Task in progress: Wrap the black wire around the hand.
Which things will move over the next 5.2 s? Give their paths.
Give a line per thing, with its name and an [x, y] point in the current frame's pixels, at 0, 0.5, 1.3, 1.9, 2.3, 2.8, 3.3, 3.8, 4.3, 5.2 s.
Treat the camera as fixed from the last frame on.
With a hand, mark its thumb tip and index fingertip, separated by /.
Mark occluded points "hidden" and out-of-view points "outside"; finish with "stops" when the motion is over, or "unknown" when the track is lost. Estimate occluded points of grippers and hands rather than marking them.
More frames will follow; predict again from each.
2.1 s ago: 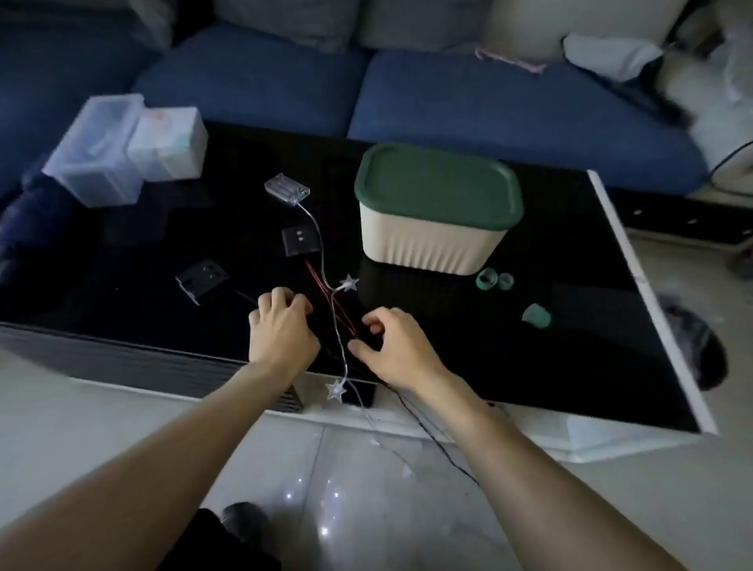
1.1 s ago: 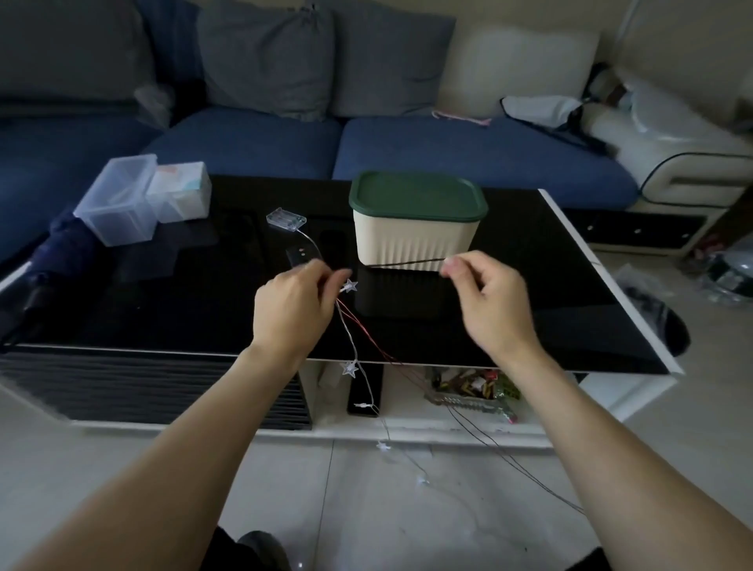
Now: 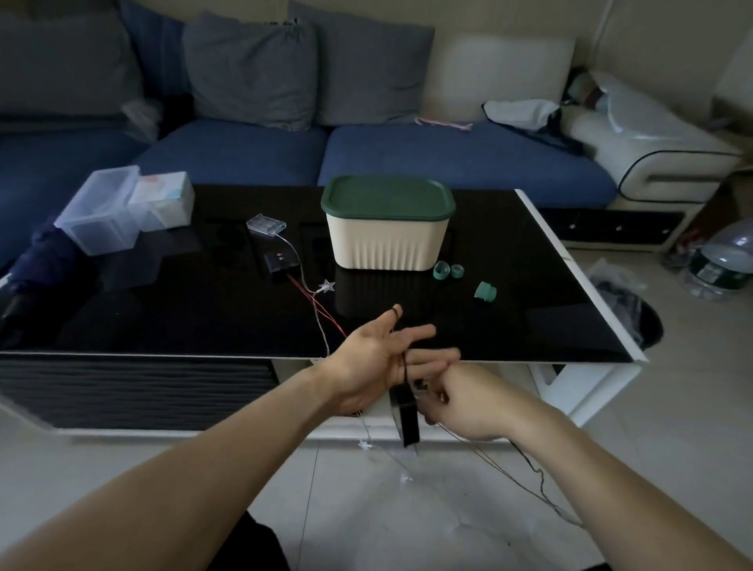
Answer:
black wire string lights with black power box: [405, 406] [392, 411] [393, 403] [379, 370] [361, 395] [357, 432] [359, 363] [364, 401] [383, 425] [383, 381]
left hand: [416, 329]/[397, 299] [432, 338]/[452, 364] [409, 331]/[411, 349] [358, 297]/[389, 301] [373, 312]/[392, 331] [402, 371]/[418, 398] [333, 297]/[346, 297] [389, 317]/[404, 355] [412, 355]/[419, 379] [366, 308]/[396, 314]
right hand: [416, 398]/[430, 418] [433, 350]/[436, 352] [416, 324]/[412, 342] [416, 352]/[408, 364] [385, 379]/[380, 390] [414, 376]/[424, 380] [429, 387]/[424, 405] [370, 413]/[397, 443] [406, 368]/[423, 365] [442, 348]/[451, 372]

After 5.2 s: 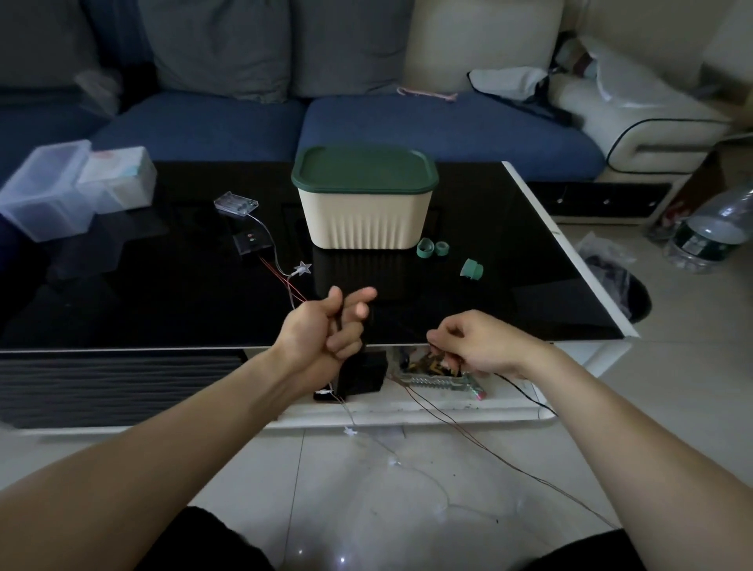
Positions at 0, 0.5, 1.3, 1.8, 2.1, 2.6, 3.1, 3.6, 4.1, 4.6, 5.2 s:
black wire string lights with black power box: [362, 370] [367, 408] [375, 409] [368, 375] [364, 364] [366, 418] [359, 409] [339, 345] [361, 416] [365, 430] [368, 366]
left hand: [342, 291]/[375, 296] [371, 291]/[420, 351] [388, 316]/[383, 338] [344, 270]/[351, 296] [352, 269]/[392, 290] [406, 323]/[417, 379] [385, 316]/[401, 344] [300, 262]/[338, 261] [392, 320]/[415, 372] [403, 346]/[425, 387] [365, 287]/[389, 297]
right hand: [426, 331]/[436, 357] [377, 383]/[369, 388] [429, 331]/[444, 354] [423, 339]/[453, 369] [364, 391]/[392, 412] [381, 354]/[397, 346] [438, 313]/[445, 332] [394, 366]/[386, 387] [378, 357]/[373, 377] [421, 355]/[420, 344] [411, 362]/[413, 385]

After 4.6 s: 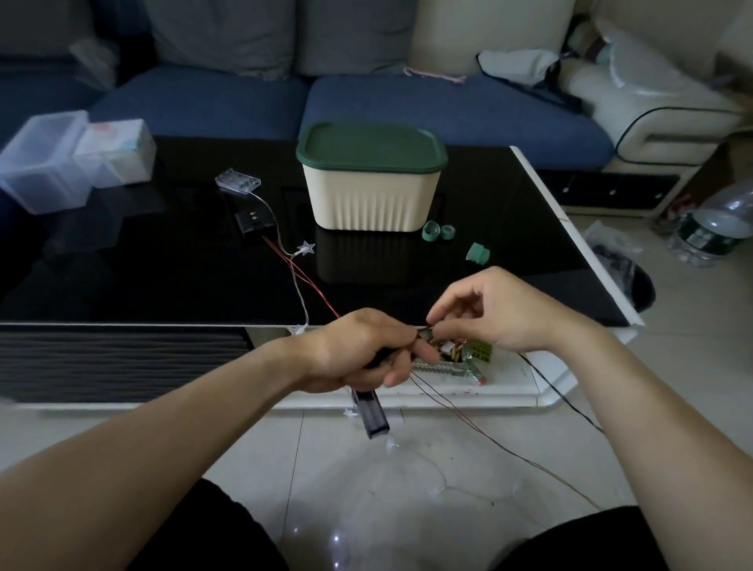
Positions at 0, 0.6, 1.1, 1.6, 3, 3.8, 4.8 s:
black wire string lights with black power box: [369, 409] [373, 346] [367, 388] [354, 414] [365, 384] [353, 416] [353, 363]
left hand: [410, 326]/[432, 367] [372, 265]/[396, 277] [399, 291]/[420, 341] [416, 333]/[422, 385] [385, 295]/[411, 331] [411, 344]/[429, 377] [375, 273]/[402, 308]
right hand: [428, 335]/[427, 325] [416, 344]/[418, 366] [381, 356]/[386, 373] [407, 352]/[416, 328] [381, 362]/[396, 381] [407, 330]/[429, 344] [379, 366]/[408, 389]

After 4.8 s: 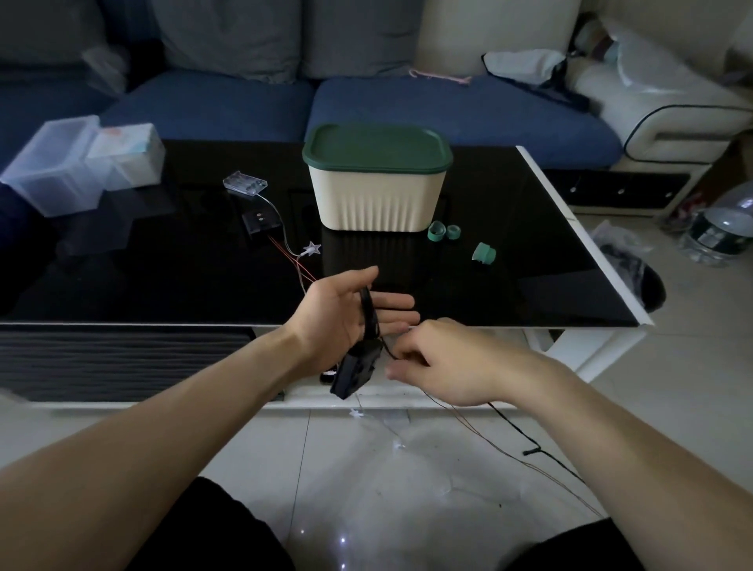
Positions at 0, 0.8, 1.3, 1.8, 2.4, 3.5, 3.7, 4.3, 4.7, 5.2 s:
black wire string lights with black power box: [359, 361] [371, 413] [373, 372] [365, 356] [357, 315] [357, 400] [355, 403] [364, 406] [350, 394] [359, 352]
left hand: [381, 272]/[407, 307] [425, 317]/[432, 375] [381, 269]/[384, 296] [342, 261]/[355, 275] [319, 238]/[356, 252] [413, 303]/[399, 352] [404, 294]/[387, 338] [413, 328]/[403, 362] [402, 308]/[406, 354] [340, 251]/[341, 277]
right hand: [384, 365]/[413, 388] [408, 350]/[425, 329] [451, 291]/[452, 307] [445, 304]/[443, 312] [402, 351]/[411, 362] [398, 327]/[409, 309] [393, 324]/[401, 323] [397, 323]/[395, 320] [395, 330]/[419, 346] [424, 321]/[420, 333]

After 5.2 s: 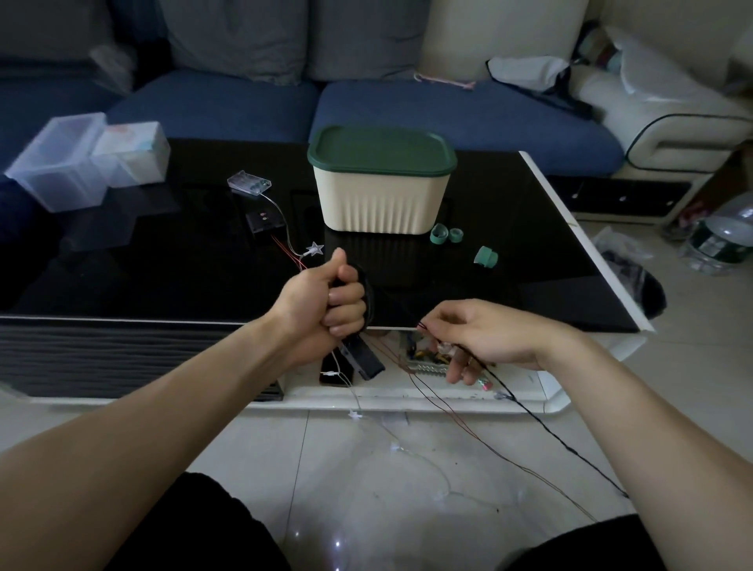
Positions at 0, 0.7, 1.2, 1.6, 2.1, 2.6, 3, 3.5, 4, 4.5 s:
black wire string lights with black power box: [361, 352] [353, 355] [366, 417] [375, 366] [367, 407] [353, 348] [342, 334] [381, 387] [368, 404] [355, 353]
left hand: [344, 251]/[345, 277] [350, 246]/[396, 283] [424, 319]/[437, 376] [417, 323]/[429, 374] [403, 324]/[389, 352] [338, 254]/[331, 276] [328, 233]/[375, 266] [408, 299]/[437, 356] [420, 326]/[412, 367] [345, 254]/[338, 281]
right hand: [426, 322]/[422, 335] [374, 381]/[414, 402] [397, 376]/[398, 396] [410, 346]/[422, 337] [400, 314]/[415, 339] [410, 321]/[416, 348] [390, 366]/[409, 390] [395, 348]/[397, 357] [410, 340]/[407, 327] [426, 304]/[425, 333]

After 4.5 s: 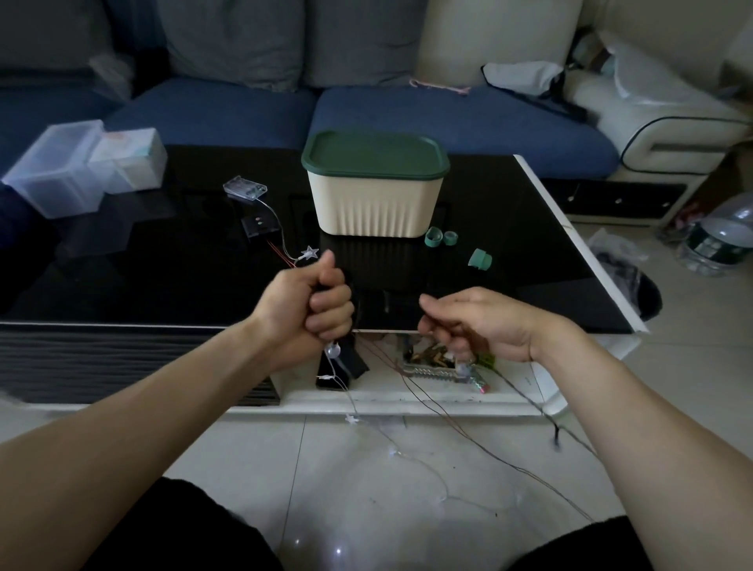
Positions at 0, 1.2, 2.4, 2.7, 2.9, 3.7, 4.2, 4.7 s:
black wire string lights with black power box: [347, 356] [354, 401] [319, 332] [333, 351] [342, 369] [357, 400] [360, 385] [346, 354]
left hand: [336, 257]/[328, 283] [395, 299]/[407, 359] [318, 254]/[333, 278] [329, 255]/[359, 285] [382, 301]/[380, 331] [422, 389]/[389, 389] [379, 294]/[355, 318] [332, 256]/[353, 274]
right hand: [418, 306]/[417, 335] [365, 358]/[385, 347] [398, 342]/[418, 334] [350, 362]/[367, 358] [361, 376]/[357, 373] [412, 368]/[426, 375] [422, 334]/[433, 354] [390, 353]/[402, 379]

